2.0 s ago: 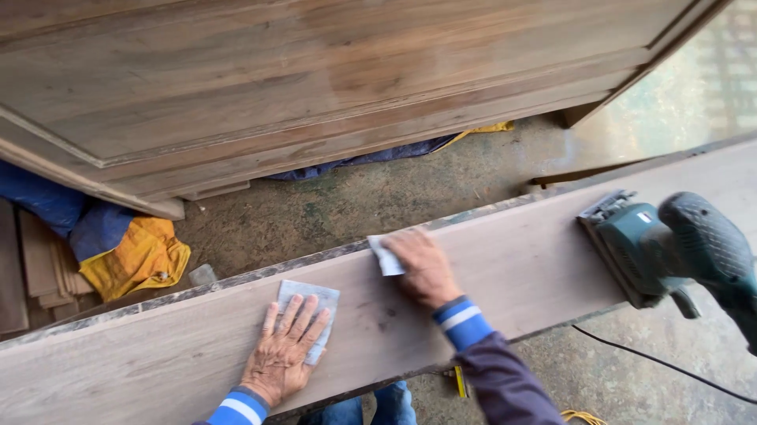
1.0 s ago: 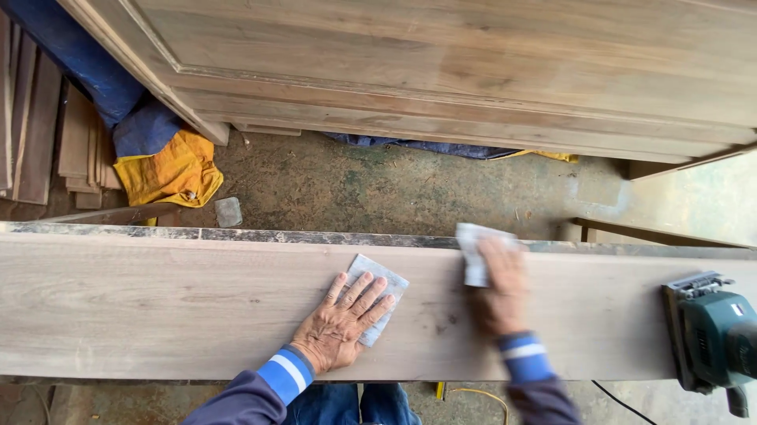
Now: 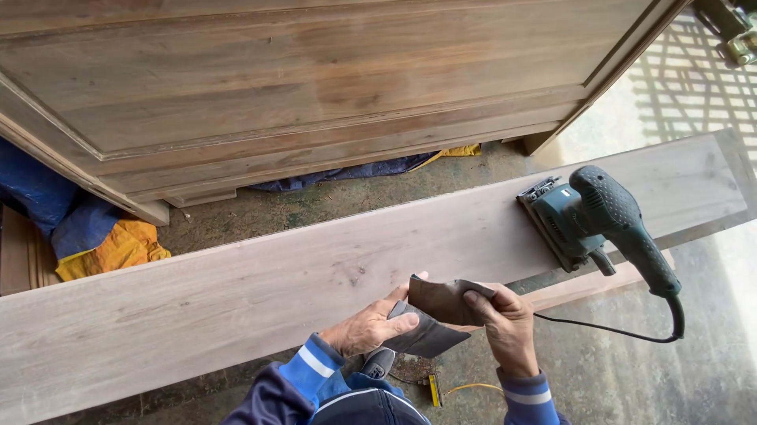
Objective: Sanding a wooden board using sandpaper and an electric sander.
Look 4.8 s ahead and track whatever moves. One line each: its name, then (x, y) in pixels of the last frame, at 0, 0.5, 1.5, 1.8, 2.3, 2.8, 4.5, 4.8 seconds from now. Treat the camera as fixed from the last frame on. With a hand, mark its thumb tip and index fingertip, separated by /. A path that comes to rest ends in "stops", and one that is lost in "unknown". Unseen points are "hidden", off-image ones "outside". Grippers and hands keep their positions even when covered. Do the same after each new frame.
flat grey-white sandpaper sheet: (423, 335) (377, 329) (223, 327) (230, 328) (229, 332) (283, 323) (417, 328) (505, 313)
curled grey-white sandpaper sheet: (450, 300) (424, 299) (378, 294) (464, 280) (360, 312) (402, 329) (456, 311) (496, 307)
left hand: (416, 316)/(425, 278) (365, 319)/(377, 303) (252, 350)/(240, 315) (232, 356)/(242, 318) (233, 364)/(246, 327) (276, 350)/(296, 321) (418, 334)/(427, 327) (484, 336)/(472, 306)
right hand: (473, 295)/(469, 288) (440, 301)/(428, 282) (379, 312)/(365, 281) (451, 280)/(452, 268) (355, 317)/(353, 298) (388, 330)/(395, 313) (466, 335)/(475, 313) (528, 363)/(541, 310)

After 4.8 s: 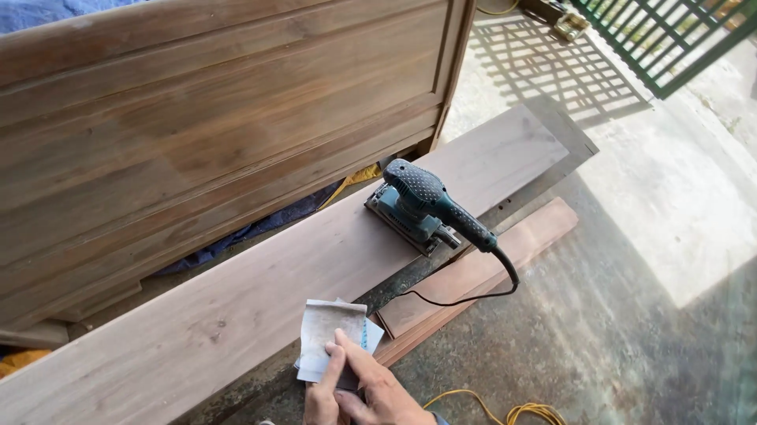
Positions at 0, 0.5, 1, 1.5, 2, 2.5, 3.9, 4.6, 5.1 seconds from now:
teal electric sander: (416, 205) (467, 229) (415, 295) (386, 317) (318, 362) outside (423, 276) (308, 287) (203, 333)
flat grey-white sandpaper sheet: (367, 340) (265, 408) hidden hidden hidden hidden hidden hidden hidden
curled grey-white sandpaper sheet: (331, 338) (288, 399) (333, 289) (394, 276) (305, 329) (182, 418) (439, 238) (300, 251) (165, 314)
left hand: (343, 370)/(335, 342) (280, 387)/(300, 376) (312, 289)/(331, 283) (367, 267)/(373, 263) (281, 333)/(285, 319) (142, 424)/(182, 401) (413, 236)/(419, 244) (270, 252)/(287, 261) (128, 319)/(166, 308)
right hand: (341, 390)/(343, 330) (485, 255)/(500, 257) (453, 314)/(457, 298) (427, 312)/(411, 280) (353, 360)/(356, 334) outside/(263, 395) (486, 271)/(477, 248) (362, 274)/(363, 249) (251, 325)/(249, 301)

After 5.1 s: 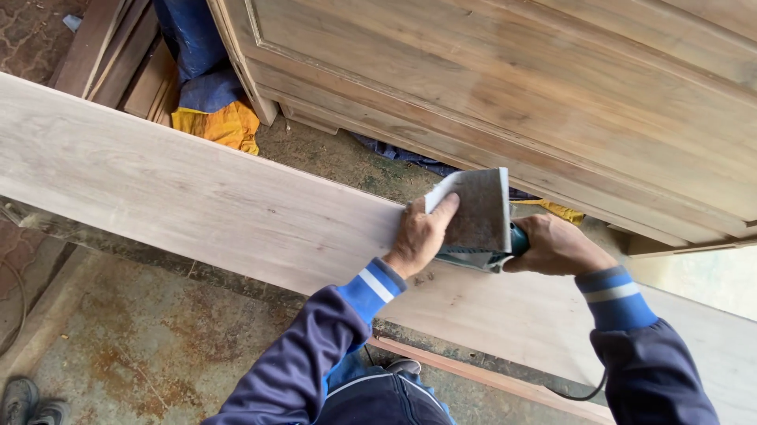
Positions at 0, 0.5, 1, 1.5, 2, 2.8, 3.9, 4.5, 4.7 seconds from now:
teal electric sander: (479, 248) (378, 208) (279, 195) (389, 220) (585, 289) (569, 296) (320, 238) (372, 251) (455, 276)
flat grey-white sandpaper sheet: hidden (361, 207) (254, 186) (368, 218) hidden hidden (290, 255) (347, 261) hidden
curled grey-white sandpaper sheet: (471, 211) (337, 169) (212, 156) (344, 175) (656, 284) (630, 282) (282, 212) (331, 219) (432, 244)
left hand: (452, 195)/(462, 202) (316, 160)/(332, 149) (192, 147)/(202, 131) (330, 167)/(342, 152) (625, 259)/(616, 269) (602, 263)/(591, 274) (259, 201)/(280, 196) (317, 208)/(333, 195) (416, 233)/(424, 237)
right hand: (505, 269)/(509, 246) (403, 235)/(403, 207) (321, 223)/(321, 201) (410, 249)/(411, 221) (631, 333)/(634, 307) (624, 329)/(630, 305) (335, 263)/(342, 238) (384, 280)/(390, 250) (468, 303)/(473, 275)

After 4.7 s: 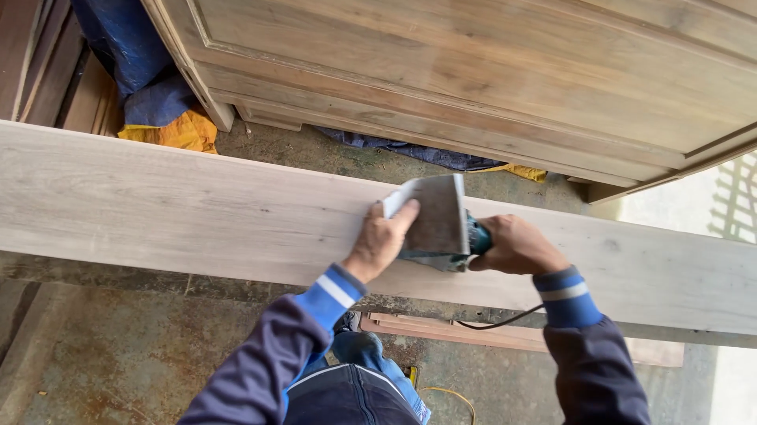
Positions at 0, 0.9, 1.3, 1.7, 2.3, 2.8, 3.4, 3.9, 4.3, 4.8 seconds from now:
teal electric sander: (455, 243) (543, 284) (452, 291) (337, 281) (262, 297) (414, 317) (558, 326) (508, 318) (383, 309) (217, 287)
flat grey-white sandpaper sheet: hidden hidden hidden hidden (230, 316) hidden hidden hidden hidden (186, 304)
curled grey-white sandpaper sheet: (429, 215) (594, 283) (456, 274) (292, 266) (204, 268) (414, 295) (619, 337) (545, 329) (371, 294) (148, 261)
left hand: (413, 206)/(419, 210) (569, 267)/(566, 270) (429, 260)/(442, 254) (261, 262)/(289, 250) (170, 266)/(203, 249) (388, 282)/(398, 279) (597, 317)/(583, 324) (520, 313)/(518, 307) (342, 286)/(361, 275) (105, 269)/(153, 248)
right hand: (471, 268)/(471, 241) (602, 312)/(614, 304) (497, 301)/(503, 288) (368, 302)/(369, 277) (284, 318)/(292, 291) (449, 338)/(453, 316) (619, 349)/(630, 338) (575, 341)/(585, 328) (424, 322)/(429, 297) (253, 307)/(253, 277)

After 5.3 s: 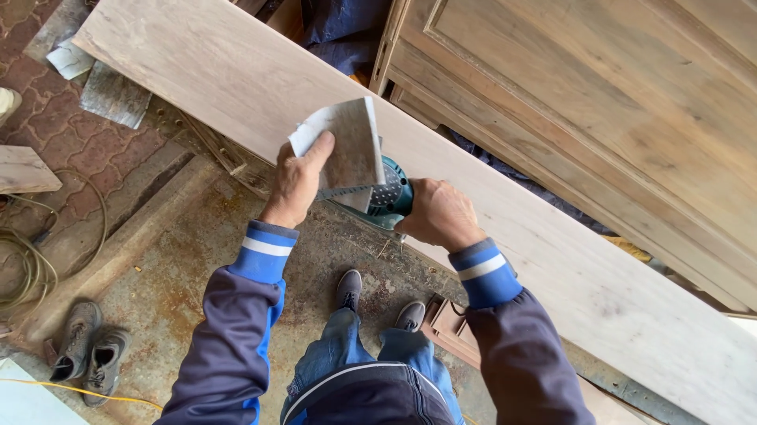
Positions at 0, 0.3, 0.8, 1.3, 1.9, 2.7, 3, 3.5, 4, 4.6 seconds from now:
teal electric sander: (381, 195) (466, 236) (605, 303) (641, 315) (544, 236) (372, 141) (454, 170) (598, 255) (612, 260) (498, 197)
curled grey-white sandpaper sheet: (342, 146) (458, 198) (677, 302) (730, 321) (563, 211) (343, 99) (453, 126) (665, 236) (692, 247) (514, 157)
left hand: (327, 134)/(336, 126) (446, 176)/(451, 168) (662, 277)/(646, 279) (711, 300)/(690, 305) (542, 193)/(538, 196) (328, 80)/(344, 78) (434, 104)/(443, 103) (644, 212)/(628, 225) (672, 224)/(655, 234) (490, 135)/(493, 146)
right hand: (400, 226)/(404, 199) (479, 262)/(484, 237) (638, 352)/(649, 336) (686, 363)/(691, 340) (569, 265)/(575, 246) (398, 168)/(399, 139) (479, 197)/(488, 179) (634, 299)/(640, 275) (660, 307)/(667, 282) (530, 222)/(538, 208)

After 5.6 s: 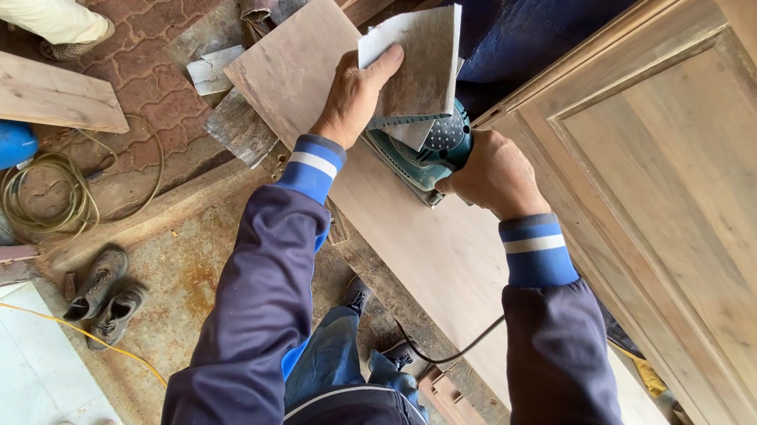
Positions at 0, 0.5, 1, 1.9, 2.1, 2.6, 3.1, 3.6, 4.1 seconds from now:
teal electric sander: (426, 144) (510, 257) (635, 415) outside (591, 390) (450, 223) (389, 182) (493, 309) outside
flat grey-white sandpaper sheet: (409, 132) (504, 248) hidden hidden hidden hidden (373, 176) (487, 312) hidden
curled grey-white sandpaper sheet: (413, 65) (522, 190) outside outside (650, 385) (446, 167) (371, 114) (502, 259) outside
left hand: (396, 55)/(401, 56) (505, 175)/(510, 171) (708, 421)/(693, 403) outside/(700, 420) (638, 363)/(632, 342) (426, 156)/(438, 150) (355, 102)/(369, 100) (486, 245)/(489, 237) outside
right hand: (442, 187)/(458, 170) (518, 285)/(531, 266) outside outside (616, 423)/(625, 407) (467, 252)/(482, 237) (409, 216)/(425, 191) (503, 333)/(522, 314) outside

